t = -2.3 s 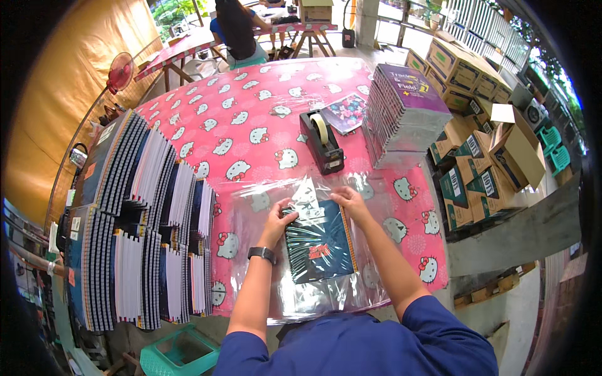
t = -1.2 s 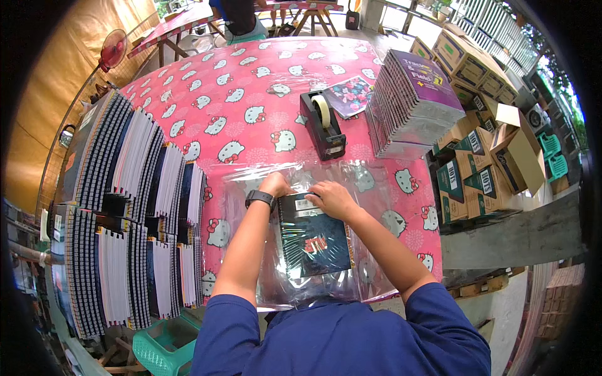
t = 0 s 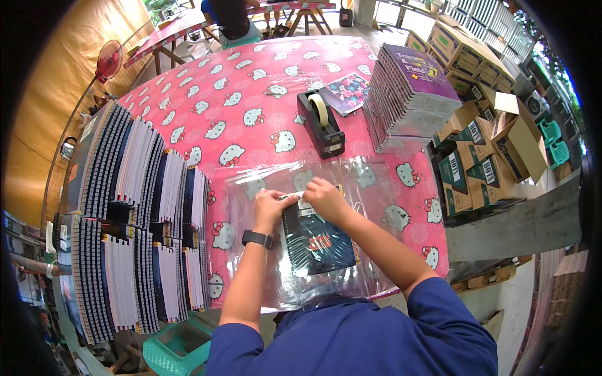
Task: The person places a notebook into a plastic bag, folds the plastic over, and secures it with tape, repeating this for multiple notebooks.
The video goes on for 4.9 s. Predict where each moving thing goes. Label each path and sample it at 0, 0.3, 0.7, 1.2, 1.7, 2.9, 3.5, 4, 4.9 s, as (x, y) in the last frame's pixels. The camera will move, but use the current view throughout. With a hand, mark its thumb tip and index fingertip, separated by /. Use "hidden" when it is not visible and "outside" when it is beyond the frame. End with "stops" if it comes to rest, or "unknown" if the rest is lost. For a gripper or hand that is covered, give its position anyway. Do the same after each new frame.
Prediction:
bundle of spiral notebooks: (318, 238) (319, 235) (319, 232) (317, 234) (320, 233) (309, 223) (313, 221) (306, 218) (313, 217)
clear plastic sheet: (315, 230) (319, 239) (319, 236) (317, 238) (322, 238) (309, 216) (313, 216) (306, 215) (313, 211)
left hand: (295, 198)/(285, 194) (307, 215)/(304, 196) (308, 214)/(305, 202) (304, 211)/(305, 202) (321, 218)/(315, 195) (298, 245)/(277, 202) (291, 254)/(284, 247) (303, 270)/(300, 220) (303, 272)/(310, 226)
right hand: (308, 201)/(308, 200) (323, 183)/(323, 182) (329, 129)/(334, 129) (327, 164)/(333, 169) (321, 214)/(340, 205) (350, 199)/(341, 153) (341, 250)/(326, 219) (347, 251)/(315, 229) (334, 193)/(309, 185)

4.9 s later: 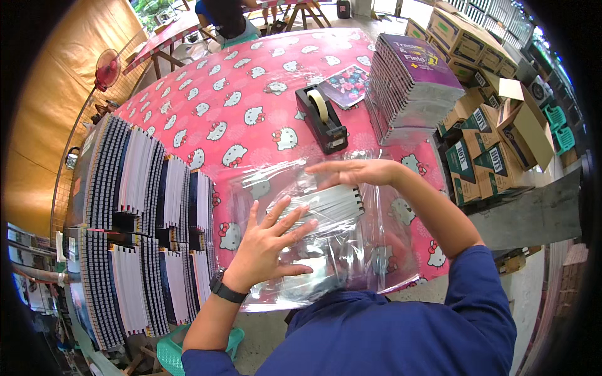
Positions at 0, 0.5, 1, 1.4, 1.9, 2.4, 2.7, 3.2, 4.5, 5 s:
bundle of spiral notebooks: (320, 214) (318, 210) (316, 209) (321, 211) (314, 211) (316, 219) (314, 220) (317, 200) (305, 203) (305, 203)
clear plastic sheet: (320, 209) (317, 208) (316, 207) (321, 208) (309, 196) (313, 210) (314, 212) (312, 187) (305, 203) (305, 203)
left hand: (311, 270)/(316, 224) (303, 262)/(316, 222) (306, 258)/(318, 218) (305, 251)/(314, 213) (278, 204)/(270, 181) (315, 231)/(304, 205) (302, 223)/(302, 217) (298, 176)/(293, 171) (306, 236)/(279, 225) (306, 234)/(281, 223)
right hand: (341, 190)/(315, 182) (328, 121)/(335, 125) (346, 143)/(353, 144) (353, 198)/(366, 174) (319, 172)/(322, 175) (334, 227)/(326, 205) (331, 214)/(331, 209) (311, 171)/(319, 163) (337, 129)/(340, 132) (322, 192)/(326, 187)

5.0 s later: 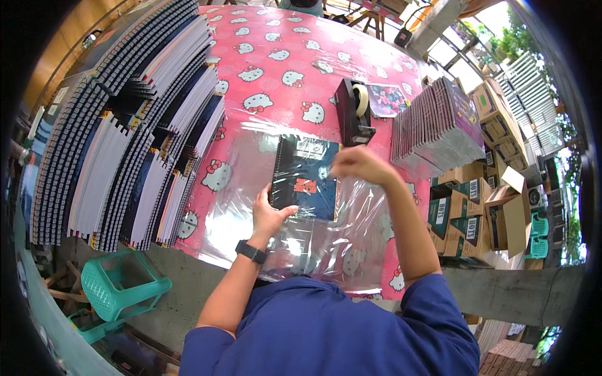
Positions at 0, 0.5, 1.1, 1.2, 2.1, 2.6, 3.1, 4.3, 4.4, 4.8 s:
bundle of spiral notebooks: (306, 178) (315, 178) (491, 144) (495, 117) (480, 117) stops
clear plastic sheet: (306, 178) (315, 178) (491, 144) (495, 117) (480, 117) stops
bundle of spiral notebooks: (55, 169) (55, 169) (55, 169) (55, 169) (55, 169) (55, 169) (59, 147) (303, 216) (303, 215) (304, 203)
left hand: (295, 207)/(273, 186) (304, 188)/(292, 182) (471, 108)/(476, 100) (479, 91)/(481, 96) (266, 206)/(259, 179) (232, 218)/(209, 189) (31, 146)/(37, 160) (283, 239)/(284, 214) (283, 240)/(284, 214) (292, 207)/(289, 193)
right hand: (335, 174)/(339, 172) (332, 183)/(346, 171) (510, 170)/(507, 147) (514, 142)/(508, 128) (323, 241)/(332, 218) (313, 217)/(319, 192) (93, 139)/(110, 137) (310, 247)/(334, 208) (309, 246)/(332, 209) (324, 219)/(334, 201)

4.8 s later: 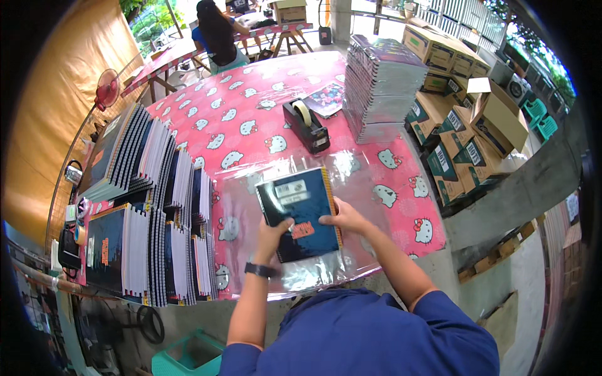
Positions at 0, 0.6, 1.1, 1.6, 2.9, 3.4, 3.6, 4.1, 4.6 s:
clear plastic sheet: (301, 221) (304, 222) (296, 220) (288, 222) (293, 225) (294, 223) (291, 222) (298, 222) (296, 226)
left hand: (292, 223)/(285, 214) (283, 212)/(282, 220) (283, 212)/(263, 211) (303, 225)/(262, 209) (290, 253)/(263, 228) (275, 243)/(267, 225) (286, 208)/(263, 203) (304, 217)/(276, 216) (295, 217)/(280, 213)
right hand: (323, 219)/(325, 202) (366, 187)/(369, 187) (307, 225)/(310, 225) (307, 162)/(321, 156) (318, 220)/(322, 210) (317, 221)/(328, 204) (307, 225)/(316, 199) (321, 211)/(325, 201) (317, 220)/(333, 193)

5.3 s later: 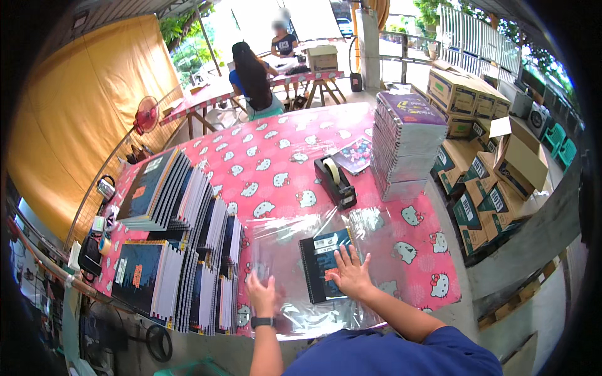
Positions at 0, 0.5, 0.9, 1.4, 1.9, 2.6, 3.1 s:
clear plastic sheet: (306, 273) (303, 272) (315, 271) (321, 273) (333, 266) (332, 272) (330, 272)
left hand: (271, 278)/(264, 275) (278, 293)/(269, 287) (298, 302)/(291, 279) (304, 252)/(293, 248) (304, 218)/(301, 202) (324, 277)/(320, 255) (335, 276)/(331, 254)
right hand: (332, 275)/(337, 252) (329, 277)/(326, 261) (323, 269)/(330, 262) (330, 267)/(334, 266) (338, 265)/(339, 266) (335, 289)/(332, 246) (334, 274)/(333, 233)

